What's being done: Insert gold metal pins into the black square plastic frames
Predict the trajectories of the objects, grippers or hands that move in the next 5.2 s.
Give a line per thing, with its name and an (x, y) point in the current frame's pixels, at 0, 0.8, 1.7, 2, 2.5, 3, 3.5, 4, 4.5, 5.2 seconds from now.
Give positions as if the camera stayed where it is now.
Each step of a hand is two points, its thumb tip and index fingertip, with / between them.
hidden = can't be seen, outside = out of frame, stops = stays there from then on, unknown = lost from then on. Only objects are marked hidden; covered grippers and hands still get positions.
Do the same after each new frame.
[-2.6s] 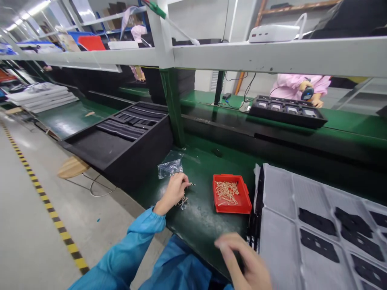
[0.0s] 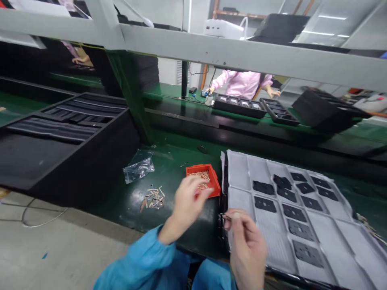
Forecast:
black square plastic frame: (265, 205) (233, 202) (207, 208) (208, 213) (206, 221) (205, 220) (200, 220) (220, 280) (219, 289) outside
small gold metal pin: (226, 217) (243, 206) (215, 209) (214, 209) hidden hidden hidden hidden hidden hidden
left hand: (216, 191)/(216, 186) (240, 206)/(244, 204) (216, 215)/(219, 210) (216, 217)/(221, 212) (208, 210)/(210, 221) (198, 211)/(204, 227) (196, 213)/(197, 231) outside outside outside
right hand: (231, 216)/(225, 219) (250, 210)/(246, 211) (219, 209)/(218, 213) (220, 212)/(218, 217) (217, 227)/(222, 220) (215, 214)/(229, 200) (214, 227)/(214, 216) (249, 289)/(245, 286) outside outside

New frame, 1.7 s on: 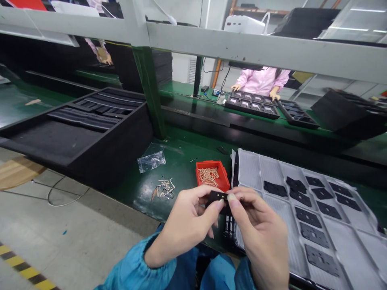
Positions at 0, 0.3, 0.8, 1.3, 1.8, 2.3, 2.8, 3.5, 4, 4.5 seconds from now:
black square plastic frame: (218, 199) (219, 203) (218, 209) (217, 208) (213, 208) (233, 261) (231, 268) (236, 285) outside (241, 278)
left hand: (228, 203)/(231, 200) (229, 205)/(233, 202) (222, 196)/(222, 209) (212, 197)/(216, 214) (210, 198)/(210, 216) (234, 278)/(233, 269) outside/(236, 288) outside outside (250, 285)/(247, 278)
right hand: (231, 198)/(230, 202) (232, 200)/(230, 206) (229, 215)/(234, 208) (228, 202)/(241, 192) (225, 215)/(227, 203) (262, 266)/(257, 265) (257, 269)/(250, 283) (258, 284)/outside outside (270, 279)/outside

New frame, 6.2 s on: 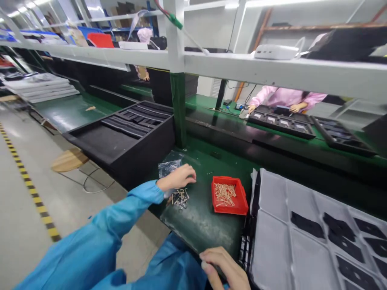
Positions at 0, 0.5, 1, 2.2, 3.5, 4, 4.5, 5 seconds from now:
black square plastic frame: (307, 225) (307, 225) (307, 225) (307, 225) (307, 225) (304, 218) outside (275, 275)
small gold metal pin: hidden hidden (212, 210) (209, 215) outside outside outside outside
left hand: (197, 179)/(195, 177) (217, 163)/(214, 161) (217, 207)/(217, 210) (207, 201)/(208, 202) (302, 219)/(298, 207) (307, 212)/(302, 202) (326, 259)/(340, 273) outside/(269, 254)
right hand: (205, 262)/(200, 263) (212, 267)/(205, 268) (213, 224)/(207, 216) (214, 219)/(216, 208) outside outside outside outside

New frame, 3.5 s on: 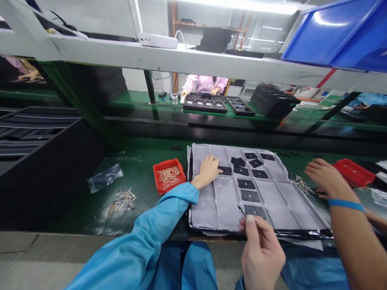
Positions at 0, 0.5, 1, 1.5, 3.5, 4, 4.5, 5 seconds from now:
black square plastic frame: (224, 170) (223, 168) (219, 196) (175, 215) (156, 235) (157, 233) (158, 230) (154, 233)
small gold metal pin: (241, 211) (231, 207) (231, 225) (182, 224) hidden hidden hidden hidden
left hand: (221, 169)/(218, 163) (223, 164)/(221, 158) (208, 186)/(215, 189) (171, 230)/(180, 204) (158, 219)/(157, 234) (152, 217)/(154, 233) (156, 215)/(152, 232) (148, 214)/(147, 232)
right hand: (246, 220)/(247, 220) (236, 213)/(234, 214) (238, 228)/(234, 233) (189, 226)/(186, 231) unknown

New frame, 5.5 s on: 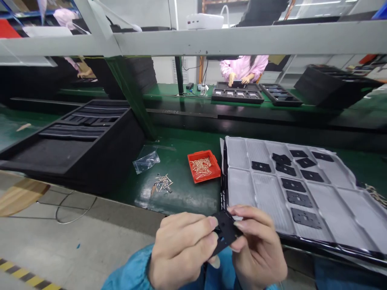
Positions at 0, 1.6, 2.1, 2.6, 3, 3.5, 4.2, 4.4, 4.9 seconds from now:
black square plastic frame: (261, 167) (261, 167) (261, 167) (261, 167) (261, 167) (261, 167) (261, 167) (261, 167) (267, 156)
small gold metal pin: hidden hidden hidden (170, 186) (173, 190) (178, 195) (186, 203) (241, 204) (324, 234)
left hand: (213, 245)/(218, 245) (171, 173)/(171, 172) (167, 170)/(170, 172) (163, 185)/(173, 184) (167, 192)/(175, 190) (107, 168)/(132, 162) (170, 194)/(195, 165) (226, 158)/(227, 158) (271, 159)/(270, 157)

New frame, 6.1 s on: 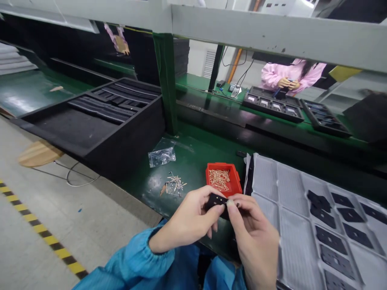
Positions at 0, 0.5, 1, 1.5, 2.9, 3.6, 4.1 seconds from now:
black square plastic frame: (217, 204) (227, 214) (230, 223) (239, 226) (264, 289) hidden hidden
left hand: (226, 205)/(227, 205) (228, 202)/(230, 213) (233, 215)/(235, 222) (237, 231)/(248, 233) outside (240, 189)/(242, 197) (197, 150)/(196, 146)
right hand: (230, 205)/(229, 208) (238, 215)/(237, 215) (253, 219)/(255, 213) (255, 235)/(256, 236) unknown

